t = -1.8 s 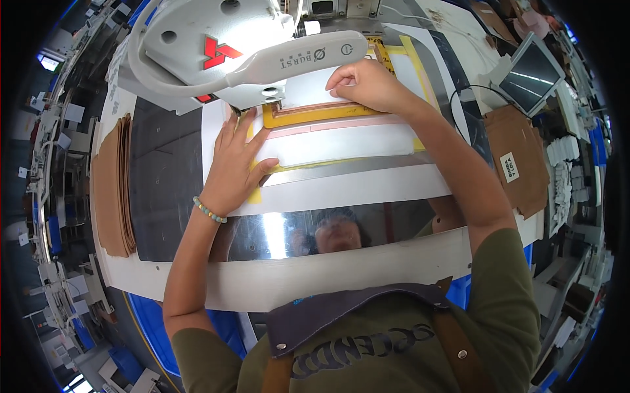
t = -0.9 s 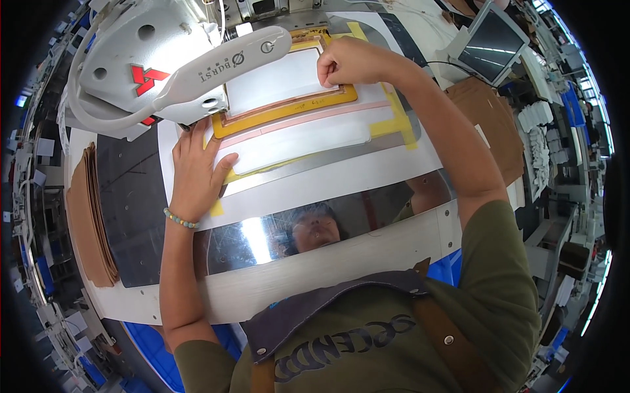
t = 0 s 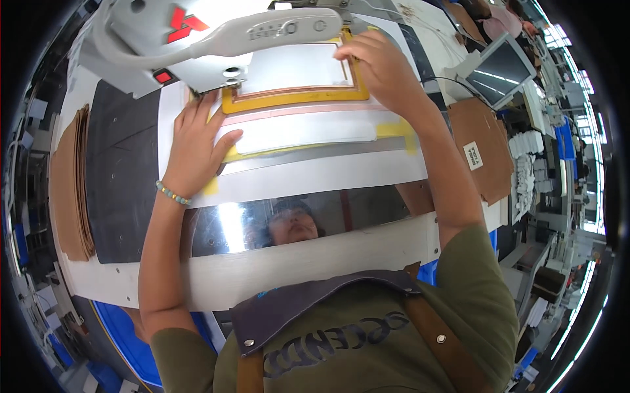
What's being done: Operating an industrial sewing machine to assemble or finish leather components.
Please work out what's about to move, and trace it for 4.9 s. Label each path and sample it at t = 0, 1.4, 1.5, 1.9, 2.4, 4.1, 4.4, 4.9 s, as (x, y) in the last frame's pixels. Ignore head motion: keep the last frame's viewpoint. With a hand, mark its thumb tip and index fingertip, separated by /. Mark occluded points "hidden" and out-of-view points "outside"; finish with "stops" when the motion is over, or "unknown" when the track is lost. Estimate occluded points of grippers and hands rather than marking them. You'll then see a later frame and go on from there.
large brown leather panel: (67, 187) (82, 181) (108, 172) (153, 149) (163, 142) (156, 144) (158, 139) (169, 143)
left hand: (238, 131)/(228, 101) (118, 161)/(117, 151) (152, 181)/(152, 168) (93, 168)/(83, 155) (96, 166)/(86, 146) (141, 216)/(132, 197) (133, 215)/(129, 196) (134, 211)/(131, 193)
right hand: (362, 61)/(348, 61) (367, 99)/(355, 93) (328, 122)/(313, 116) (283, 171)/(267, 166) (301, 159)/(290, 153) (247, 143)/(246, 142) (235, 140)/(232, 136) (254, 146)/(257, 148)

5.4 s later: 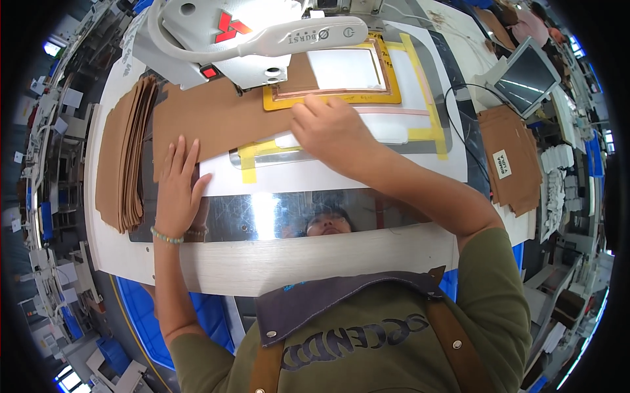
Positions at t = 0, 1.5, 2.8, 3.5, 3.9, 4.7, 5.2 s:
large brown leather panel: (231, 114) (329, 75) (327, 70) (332, 72) stops
brown pocket piece with white label: (511, 159) (511, 159) (511, 159) (520, 161) (521, 139) (331, 70) (324, 73)
left hand: (204, 174)/(195, 142) (242, 139)/(238, 112) (237, 144)/(234, 114) (226, 140)/(226, 109) (217, 139)/(221, 111) (263, 90)/(279, 75) (220, 71)/(226, 62)
right hand: (309, 132)/(311, 133) (410, 130)/(413, 104) (410, 134)/(414, 104) (488, 127)/(496, 121) (522, 132)/(523, 133) (323, 72)/(315, 70) (297, 98)/(276, 99)

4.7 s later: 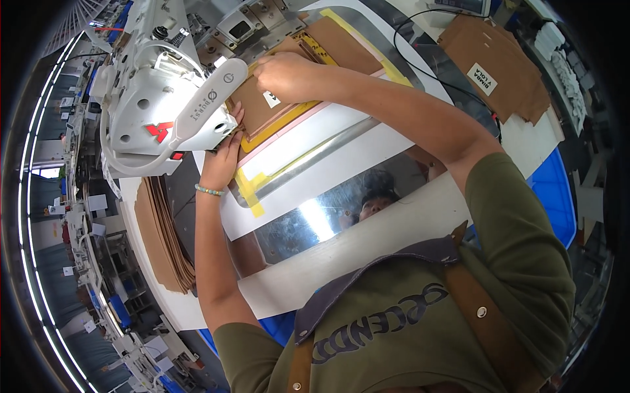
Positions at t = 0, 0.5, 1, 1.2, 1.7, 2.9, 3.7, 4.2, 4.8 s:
large brown leather panel: (281, 86) (281, 86) (281, 86) (281, 86) (281, 86) (301, 131) (305, 126) (295, 131) (273, 145)
brown pocket piece with white label: (278, 86) (278, 90) (280, 88) (279, 86) (277, 85) (301, 129) (300, 126) (291, 130) (267, 146)
left hand: (238, 133)/(244, 113) (201, 133)/(201, 122) (232, 121)/(237, 104) (228, 113)/(233, 100) (223, 119)/(232, 107) (234, 170)/(238, 160) (281, 164)/(280, 135) (293, 157)/(284, 130) (293, 155)/(285, 130)
right hand: (277, 89)/(271, 91) (267, 124)/(251, 135) (268, 122)/(253, 134) (267, 120)/(252, 130) (265, 122)/(255, 131) (275, 134)/(263, 139) (353, 99)/(330, 88) (346, 96)/(326, 88) (321, 105)/(299, 103)

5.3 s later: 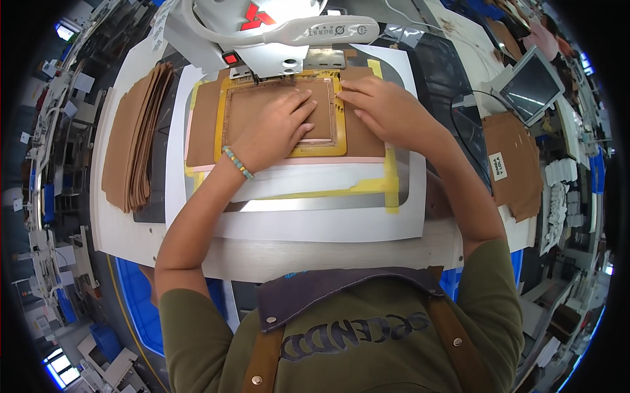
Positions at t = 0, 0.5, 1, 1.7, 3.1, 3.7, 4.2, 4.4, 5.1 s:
large brown leather panel: (281, 116) (258, 116) (253, 117) (253, 118) (257, 79) (251, 84) (280, 78) (307, 75) (281, 82)
brown pocket piece with white label: (281, 112) (246, 120) (238, 129) (238, 121) (272, 67) (277, 72) (277, 72) (312, 67) (268, 77)
left hand: (308, 126)/(315, 103) (292, 118)/(299, 98) (245, 136)/(254, 115) (269, 150)/(286, 135) (266, 100)/(275, 88) (181, 104)/(178, 90) (198, 97)/(201, 87) (226, 91)/(226, 82) (204, 90)/(209, 76)
right hand: (360, 110)/(345, 97) (402, 125)/(391, 111) (343, 133)/(322, 121) (326, 129)/(304, 116) (379, 105)/(368, 91) (372, 108)/(360, 97) (326, 138)/(313, 125) (316, 141)/(304, 124) (337, 136)/(335, 120)

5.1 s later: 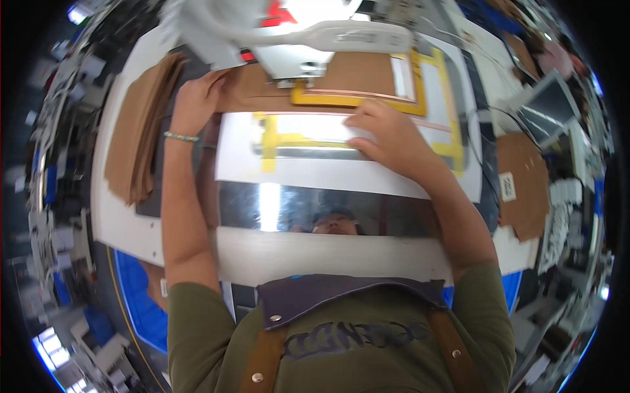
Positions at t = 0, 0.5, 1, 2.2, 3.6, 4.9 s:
large brown leather panel: (300, 81) (128, 212) (170, 277) hidden hidden hidden
brown pocket piece with white label: (290, 77) (125, 225) (172, 278) hidden hidden hidden
left hand: (222, 83)/(228, 68) (115, 282)/(100, 273) (155, 311)/(147, 312) (296, 131)/(296, 101) (301, 125)/(295, 98) (169, 84)/(169, 74)
right hand: (356, 145)/(355, 128) (365, 129)/(366, 117) (364, 121)/(366, 115) (337, 93)/(356, 95) (409, 99)/(407, 95) (421, 87)/(414, 84)

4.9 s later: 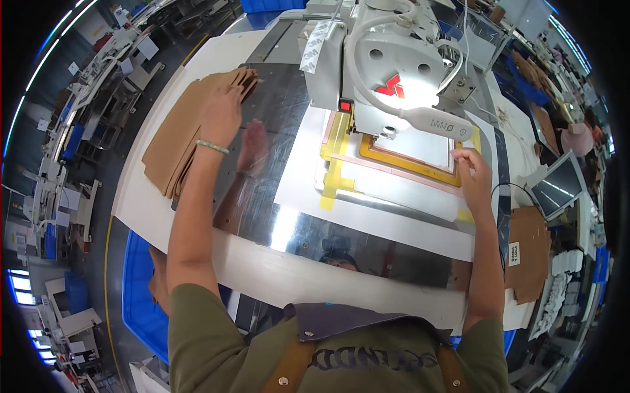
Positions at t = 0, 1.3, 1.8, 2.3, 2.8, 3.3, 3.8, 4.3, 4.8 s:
large brown leather panel: (189, 128) (256, 129) (246, 132) (273, 136) (268, 139) (294, 138) (409, 136) stops
left hand: (238, 97)/(239, 88) (285, 170)/(293, 158) (206, 181)/(209, 170) (208, 180)/(213, 169) (195, 180)/(199, 172) (224, 179)/(231, 168) (329, 152)/(342, 142) (323, 165)/(336, 144) (325, 169)/(339, 146)
right hand: (458, 160)/(452, 157) (376, 188)/(369, 180) (339, 164)/(339, 163) (358, 180)/(359, 179) (359, 179)/(359, 178) (391, 181)/(393, 181) (475, 196)/(474, 194) (463, 211)/(473, 191) (465, 212)/(474, 193)

